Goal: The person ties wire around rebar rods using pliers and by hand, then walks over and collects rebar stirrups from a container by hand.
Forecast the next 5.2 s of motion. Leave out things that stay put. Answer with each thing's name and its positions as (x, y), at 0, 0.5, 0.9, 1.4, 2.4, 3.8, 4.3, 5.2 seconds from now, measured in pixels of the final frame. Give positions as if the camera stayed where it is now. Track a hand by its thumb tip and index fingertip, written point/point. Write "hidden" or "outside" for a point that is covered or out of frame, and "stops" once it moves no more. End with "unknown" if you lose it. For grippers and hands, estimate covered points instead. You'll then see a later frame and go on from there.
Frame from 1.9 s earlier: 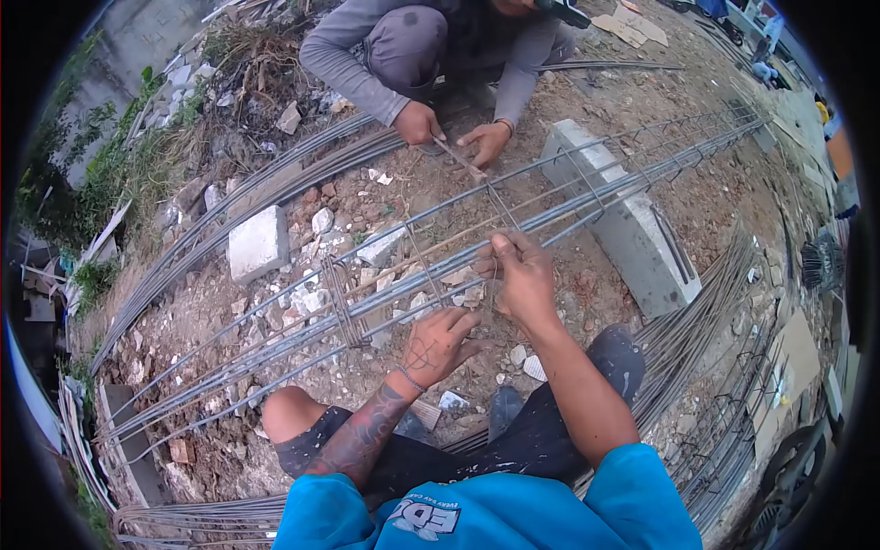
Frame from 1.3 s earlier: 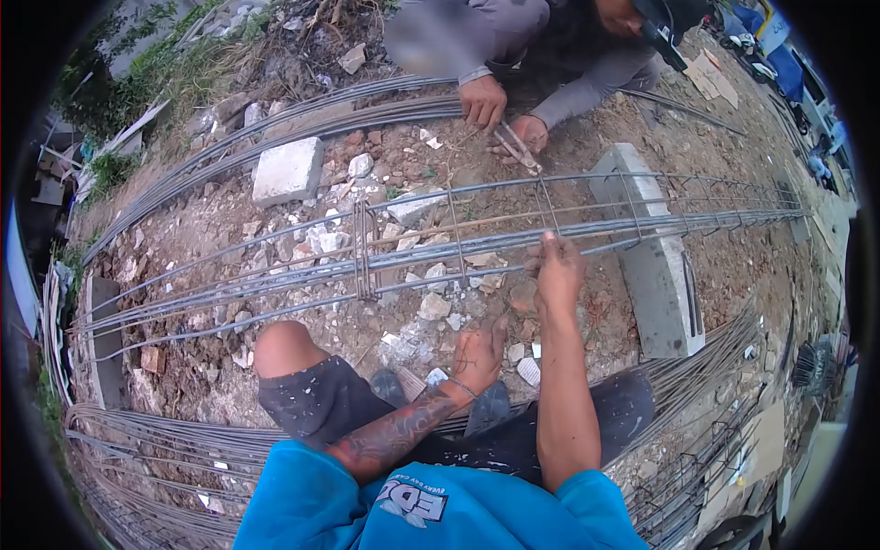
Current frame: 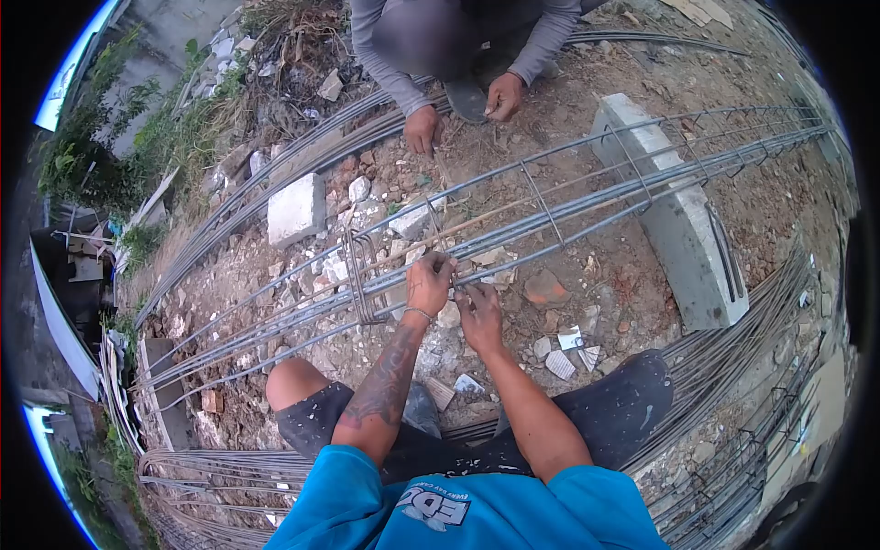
left hand: (455, 262)/(450, 266) (452, 281)/(448, 283) (446, 298)/(443, 296) (444, 298)/(453, 292) (442, 284)/(434, 291) (452, 292)/(447, 284) (448, 299)/(447, 283) (441, 278)/(443, 281)
right hand: (463, 297)/(467, 289) (462, 291)/(462, 292) (459, 290)/(459, 291) (460, 294)/(462, 289) (461, 291)/(460, 289) (461, 291)/(461, 290) (468, 300)/(471, 300) (450, 273)/(454, 266)

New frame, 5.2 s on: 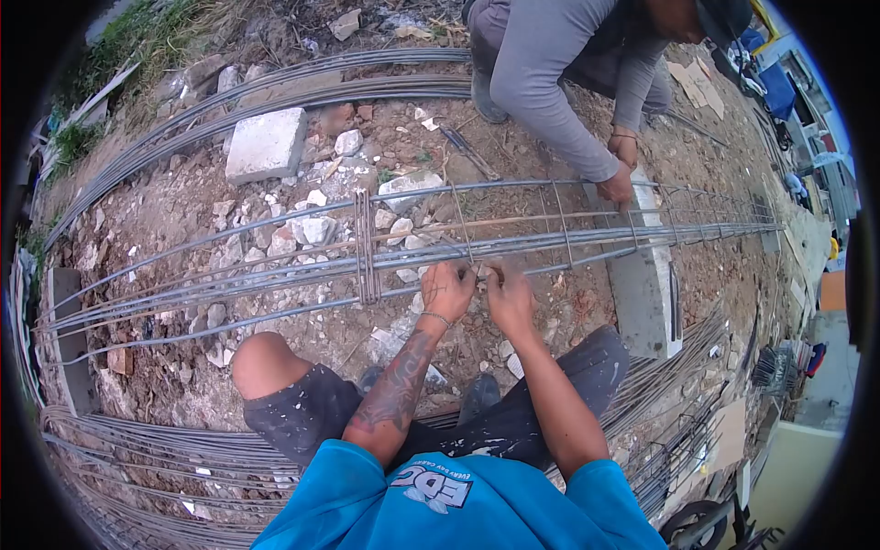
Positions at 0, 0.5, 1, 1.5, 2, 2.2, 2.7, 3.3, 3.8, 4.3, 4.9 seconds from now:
long steel tying pliers: (675, 298) (675, 298) (675, 298) (675, 298) (675, 298) (675, 291) (670, 305) (499, 332) (488, 328) stops
thin piece of tie wire: (478, 269) (475, 279) (477, 276) (474, 284) stops
left hand: (472, 272)/(469, 275) (470, 279)/(465, 276) (471, 279)/(468, 272) (466, 288)/(462, 298) (467, 286)/(468, 293) (465, 285)/(466, 293) stops
right hand: (491, 271)/(493, 264) (481, 283)/(486, 284) (481, 287)/(486, 286) (483, 288)/(486, 285) (671, 291)/(679, 291) (672, 303)/(690, 304) (674, 306)/(665, 312) (506, 344)/(506, 344) (492, 346)/(492, 344) (494, 350)/(495, 341) (497, 339)/(493, 340)

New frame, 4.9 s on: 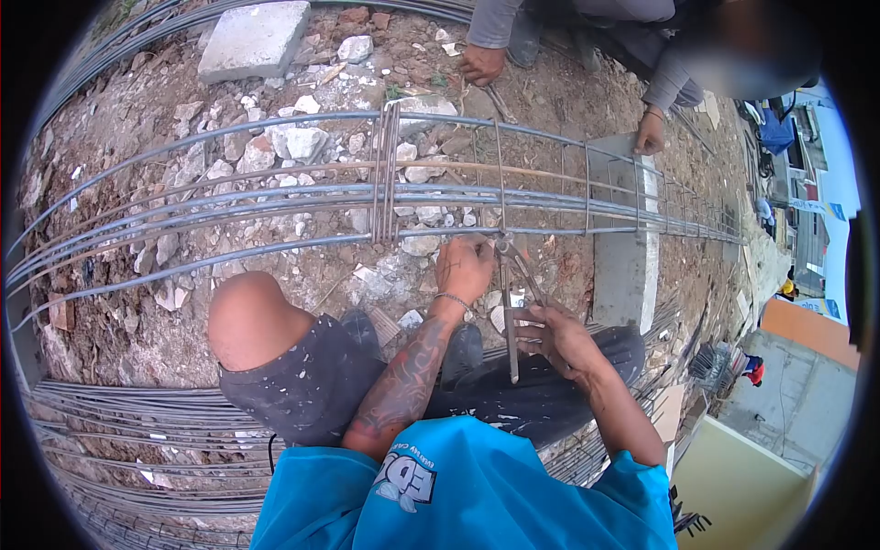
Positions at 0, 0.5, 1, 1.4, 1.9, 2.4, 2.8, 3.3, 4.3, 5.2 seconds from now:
long steel tying pliers: (518, 291) (516, 295) (533, 282) (513, 303) (527, 299) (525, 293) (538, 308) (537, 302) (546, 317) (542, 328)
thin piece of tie wire: (499, 236) (500, 236) (503, 237) (505, 235) (502, 233) (500, 233) (511, 230) (503, 230) hidden (528, 244)
left hand: (491, 244)/(489, 246) (491, 242)/(490, 249) (538, 236)/(541, 253) (528, 247)/(525, 268) (536, 248)/(536, 259) (501, 247)/(482, 243) (537, 246)/(535, 268) (554, 251)/(545, 265) (547, 258)/(537, 269) (529, 262)/(532, 276)
right hand: (536, 307)/(525, 306) (522, 310)/(516, 314) (540, 334)/(544, 305) (498, 328)/(499, 332) (514, 332)/(526, 335) (512, 330)/(524, 333) (538, 332)/(558, 307) (523, 335)/(548, 318) (521, 334)/(521, 322) (530, 339)/(516, 326)

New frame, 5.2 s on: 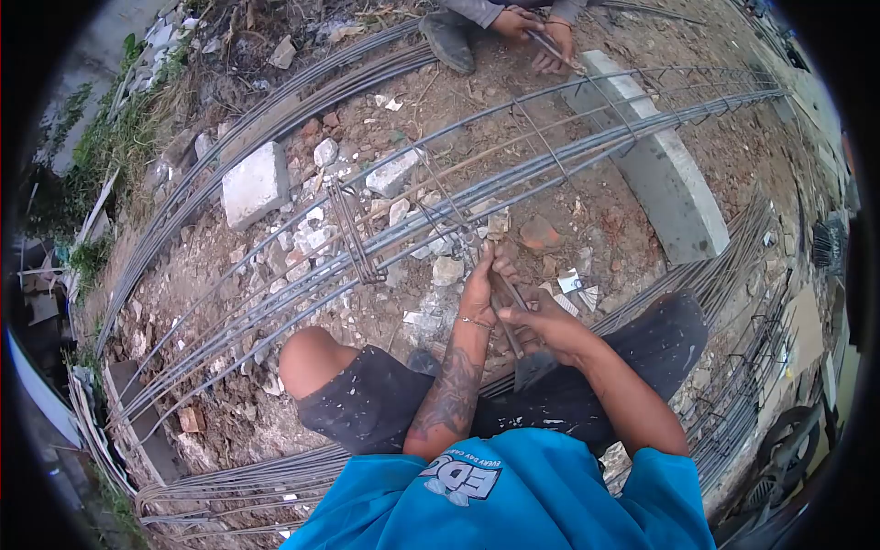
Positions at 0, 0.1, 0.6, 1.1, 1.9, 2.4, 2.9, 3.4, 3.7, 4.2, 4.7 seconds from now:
long steel tying pliers: (505, 300) (504, 304) (504, 293) (510, 291) (512, 296) (544, 302) (573, 322) (715, 206) (705, 205) stops
thin piece of tie wire: hidden hidden hidden hidden hidden hidden hidden (473, 296) (505, 283) (615, 240) (582, 268)
left hand: (488, 244)/(503, 255) (483, 243)/(500, 252) (509, 252)/(499, 263) (507, 240)/(513, 258) (505, 246)/(512, 260) (520, 263)/(542, 220) (494, 280)/(504, 289) (486, 305)/(478, 293) (519, 302)/(506, 281) (615, 247)/(609, 244) (570, 262)/(573, 254)
right hand: (503, 316)/(508, 309) (498, 316)/(495, 325) (503, 342)/(541, 304) (510, 337)/(539, 307) (534, 319)/(542, 305) (570, 364)/(545, 367) (607, 379)/(577, 351) (713, 227)/(727, 227) (706, 231)/(724, 225) (680, 198)/(674, 190) (634, 236)/(624, 213)

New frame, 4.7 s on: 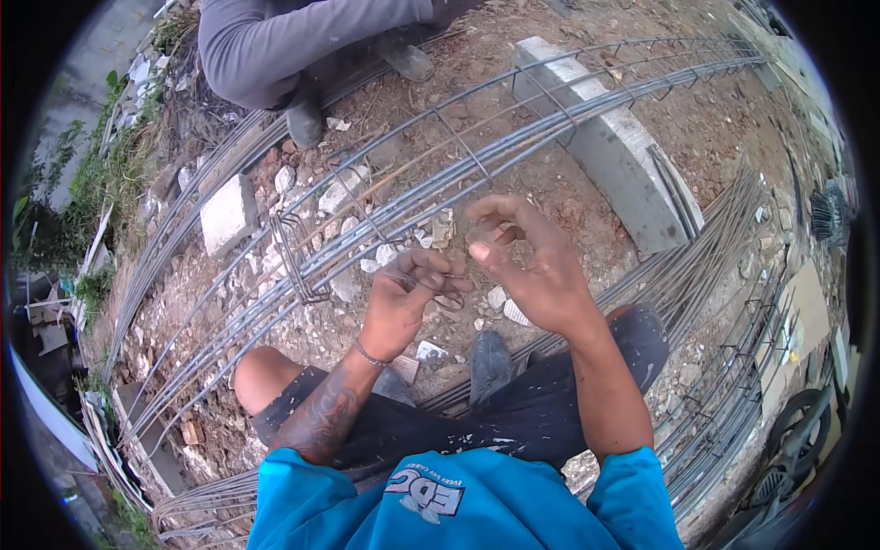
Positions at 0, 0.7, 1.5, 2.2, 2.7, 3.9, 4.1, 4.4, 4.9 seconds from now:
thin piece of tie wire: (458, 279) (412, 285) (411, 259) (431, 279) (432, 265) (396, 266) (401, 264) (406, 266) (438, 257)
left hand: (441, 275)/(447, 266) (396, 277)/(404, 270) (385, 271)/(416, 288) (431, 297)/(456, 324) (422, 306)/(423, 319) (396, 270)/(414, 271) (403, 278)/(419, 279) (407, 282)/(423, 283) (424, 296)/(438, 297)
right hand: (482, 243)/(481, 217) (407, 264)/(404, 241) (424, 222)/(419, 208) (413, 221)/(417, 213) (433, 211)/(432, 224) (396, 251)/(406, 251) (402, 244)/(410, 263) (407, 241)/(404, 268) (450, 192)/(437, 208)

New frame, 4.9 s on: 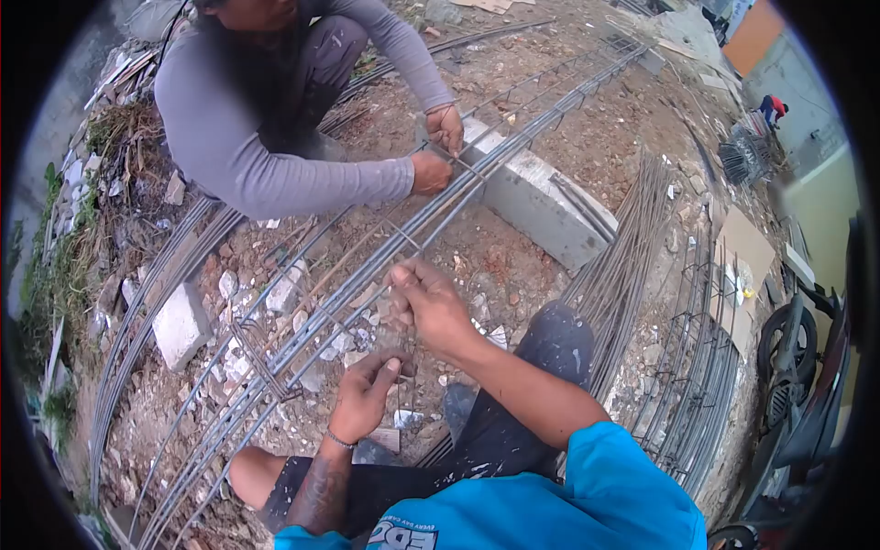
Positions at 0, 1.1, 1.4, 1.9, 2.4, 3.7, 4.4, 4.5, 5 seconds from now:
thin piece of tie wire: (400, 326) (433, 344) (437, 338) (430, 312) (442, 304) (310, 360) hidden hidden hidden
bunch of rectangular rebar stirrups: (261, 360) (261, 360) (261, 360) (261, 360) (261, 360) (261, 360) (249, 357) (244, 366) (217, 421)
rectangular rebar stirrup: hidden hidden hidden hidden hidden hidden (247, 372) (239, 393) (197, 455)
left hand: (396, 361)/(407, 360) (428, 384)/(451, 393) (416, 383)/(439, 380) (397, 372)/(429, 397) (415, 387)/(422, 396) (296, 372)/(306, 374) (243, 373)/(241, 376) (235, 393)/(234, 398) (194, 448)/(193, 454)
right hand: (398, 270)/(390, 285) (420, 264)/(413, 285) (430, 277)/(422, 290) (472, 221)/(456, 243) (485, 204)/(474, 219) (414, 231)/(393, 236) (256, 368)/(257, 361) (249, 379)/(249, 374) (218, 408)/(226, 409)

